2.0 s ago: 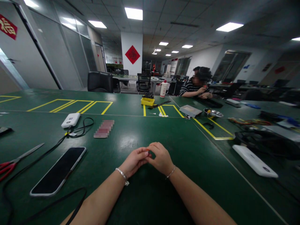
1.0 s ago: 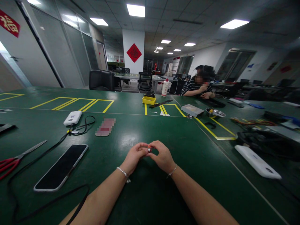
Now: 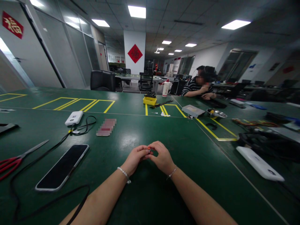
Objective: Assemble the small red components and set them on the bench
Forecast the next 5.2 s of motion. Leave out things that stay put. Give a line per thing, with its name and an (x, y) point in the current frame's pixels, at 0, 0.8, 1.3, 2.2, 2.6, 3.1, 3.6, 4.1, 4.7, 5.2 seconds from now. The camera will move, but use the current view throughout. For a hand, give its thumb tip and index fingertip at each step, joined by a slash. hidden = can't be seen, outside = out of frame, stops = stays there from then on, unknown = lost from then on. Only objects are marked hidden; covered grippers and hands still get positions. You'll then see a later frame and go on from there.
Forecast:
small red component with metal end: (150, 151) (150, 150) (150, 152) (153, 148) (168, 147) (185, 147) (200, 146) hidden hidden hidden
left hand: (149, 151)/(150, 151) (150, 150)/(150, 152) (150, 151)/(150, 154) (149, 148)/(150, 149) (145, 147)/(146, 145) (146, 147)/(147, 146) (146, 147)/(148, 142) (148, 149)/(149, 143) (149, 150)/(151, 146) (149, 150)/(152, 147)
right hand: (147, 155)/(148, 149) (148, 154)/(148, 152) (148, 154)/(149, 153) (154, 150)/(154, 148) (192, 142)/(194, 144) (197, 145)/(199, 147) (161, 148)/(161, 140) (185, 140)/(188, 138) (197, 147)/(195, 148) (195, 150)/(194, 149)

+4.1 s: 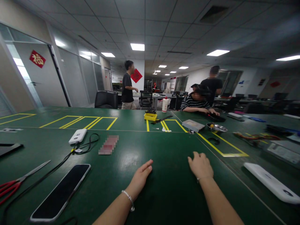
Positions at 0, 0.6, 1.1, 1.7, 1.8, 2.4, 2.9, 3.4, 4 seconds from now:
left hand: (151, 167)/(152, 161) (153, 168)/(154, 164) (153, 169)/(155, 165) (155, 170)/(156, 170) (154, 170)/(154, 171) (154, 171)/(155, 168) (156, 173)/(157, 172) (157, 173)/(157, 175) (155, 171)/(156, 172)
right hand: (188, 157)/(191, 154) (202, 164)/(200, 166) (200, 168)/(199, 167) (152, 174)/(151, 172) (153, 173)/(152, 167) (200, 166)/(196, 165) (161, 168)/(161, 164) (157, 170)/(151, 172) (156, 175)/(147, 168)

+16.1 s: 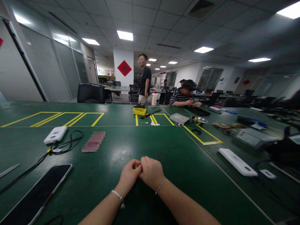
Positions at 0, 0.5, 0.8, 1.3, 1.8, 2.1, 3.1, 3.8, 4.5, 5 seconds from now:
left hand: (142, 166)/(141, 168) (141, 161)/(141, 166) (138, 159)/(141, 161) (139, 160)/(141, 163) (140, 161)/(141, 165) (139, 159)/(141, 163) (139, 161)/(141, 163) (138, 160)/(141, 162) (140, 163)/(142, 165) (139, 160)/(139, 159)
right hand: (141, 166)/(142, 167) (139, 164)/(143, 165) (137, 165)/(137, 161) (138, 168)/(139, 163) (138, 168)/(140, 164) (138, 166)/(140, 163) (136, 168)/(140, 164) (137, 167)/(140, 164) (139, 167)/(140, 167) (178, 145)/(180, 144)

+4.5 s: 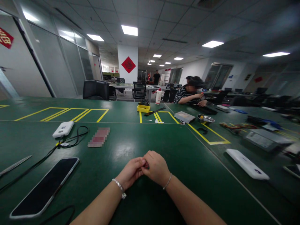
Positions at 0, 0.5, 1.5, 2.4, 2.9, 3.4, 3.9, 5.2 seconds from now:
small red component with metal end: hidden hidden (205, 154) hidden hidden hidden (144, 159) hidden
left hand: (145, 160)/(146, 162) (143, 157)/(143, 156) (143, 159)/(143, 151) (146, 164)/(148, 159) (147, 164)/(149, 160) (147, 160)/(148, 158) (145, 160)/(145, 161) (147, 160)/(146, 162)
right hand: (143, 165)/(144, 164) (183, 143)/(185, 142) (153, 155)/(155, 145) (201, 152)/(203, 152) (202, 156)/(201, 157) (165, 148)/(163, 146) (156, 152)/(156, 147) (157, 153)/(157, 151)

